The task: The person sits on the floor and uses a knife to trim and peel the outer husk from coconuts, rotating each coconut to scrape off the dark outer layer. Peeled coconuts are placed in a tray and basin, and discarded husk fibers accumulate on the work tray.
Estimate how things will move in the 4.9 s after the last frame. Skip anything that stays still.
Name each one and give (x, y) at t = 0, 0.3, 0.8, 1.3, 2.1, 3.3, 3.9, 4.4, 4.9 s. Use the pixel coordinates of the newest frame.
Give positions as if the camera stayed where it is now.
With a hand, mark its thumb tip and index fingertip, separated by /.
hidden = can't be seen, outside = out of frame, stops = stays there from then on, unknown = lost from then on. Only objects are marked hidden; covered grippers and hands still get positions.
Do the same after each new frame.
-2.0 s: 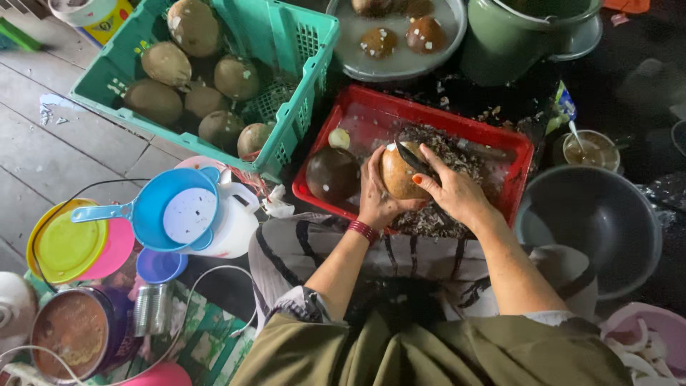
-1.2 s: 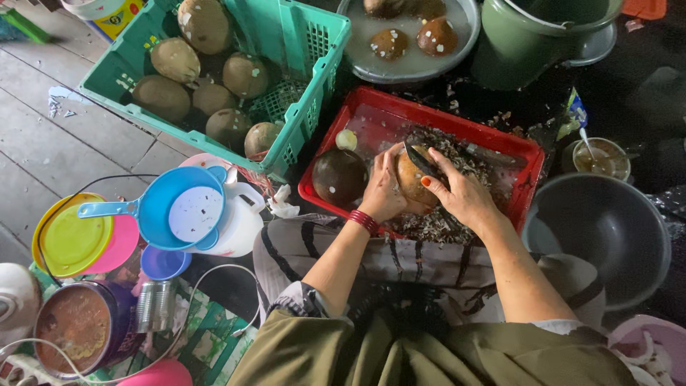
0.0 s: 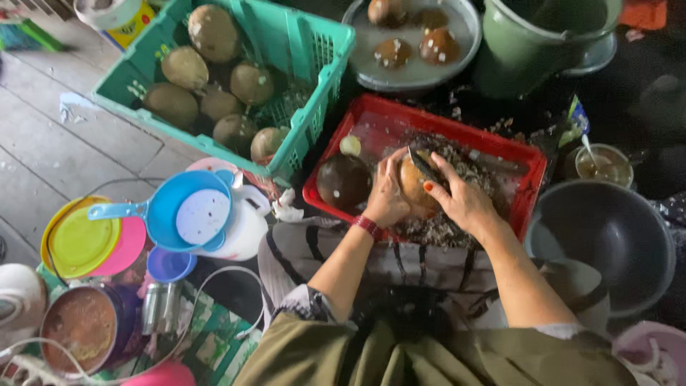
tan peeled coconut with white flecks: (418, 180) (419, 180) (419, 180) (420, 177) (414, 173) (414, 170) (413, 167) (412, 168) (415, 176)
large dark-bladed knife: (429, 170) (430, 170) (430, 170) (447, 166) (409, 188) (410, 188) (410, 170) (411, 182) (417, 172)
left hand: (429, 207)/(406, 147) (433, 213)/(408, 149) (433, 215)/(406, 147) (426, 212)/(401, 147) (423, 214)/(402, 151) (428, 208)/(397, 151) (426, 185)/(388, 151) (418, 209)/(398, 148) (423, 212)/(397, 152)
right hand: (427, 184)/(437, 154) (428, 182)/(438, 152) (429, 183)/(438, 153) (436, 183)/(452, 146) (408, 200)/(442, 156) (409, 195)/(444, 156) (409, 181)/(439, 156) (407, 196)/(439, 152) (411, 184)/(438, 154)

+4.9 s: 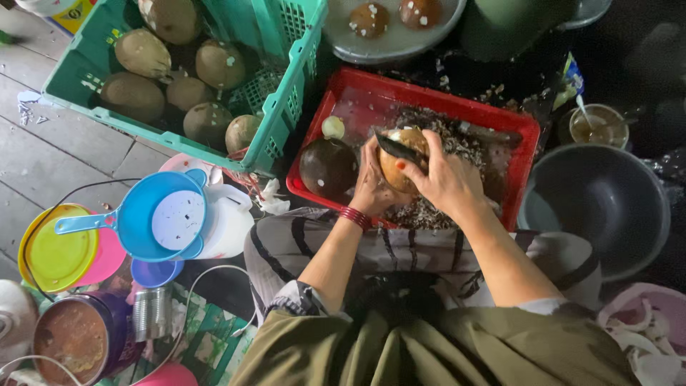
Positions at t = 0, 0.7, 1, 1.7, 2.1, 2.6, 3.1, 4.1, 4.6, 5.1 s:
large dark-bladed knife: (405, 153) (439, 134) (404, 167) (415, 130) (446, 156) (397, 178) (405, 152) (443, 136) (449, 145) (451, 148)
left hand: (414, 194)/(383, 133) (423, 194)/(374, 130) (416, 185)/(385, 126) (415, 191)/(385, 135) (408, 188)/(368, 137) (412, 186)/(377, 136) (423, 189)/(378, 143) (422, 174)/(400, 125) stops
right hand: (399, 167)/(426, 132) (432, 140)/(452, 118) (402, 175)/(430, 131) (409, 138)/(430, 137) (434, 149)/(437, 135) (398, 191)/(434, 136) (402, 159)/(427, 140) (448, 150)/(467, 128) (460, 164)/(465, 141) (464, 166)/(462, 150)

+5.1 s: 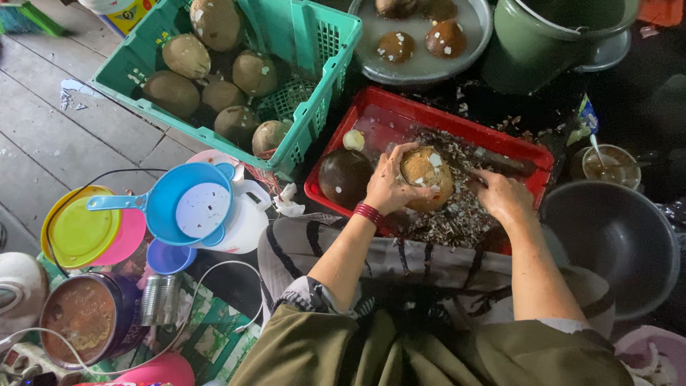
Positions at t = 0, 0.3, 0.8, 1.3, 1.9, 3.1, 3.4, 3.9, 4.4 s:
large dark-bladed knife: (465, 170) (467, 174) (466, 180) (472, 188) (510, 164) (504, 184) stops
left hand: (432, 194)/(414, 145) (431, 195)/(414, 144) (431, 194)/(411, 144) (424, 195)/(408, 147) (426, 198)/(406, 148) (425, 194)/(406, 148) (426, 190)/(391, 129) (524, 263)/(539, 237) (508, 347)/(517, 341)
right hand: (476, 190)/(475, 175) (469, 184)/(471, 171) (477, 189)/(470, 178) (469, 193)/(465, 184) (526, 178)/(528, 178) (445, 216)/(442, 205) (475, 205)/(484, 197) (609, 317)/(620, 313) (606, 299)/(613, 288)

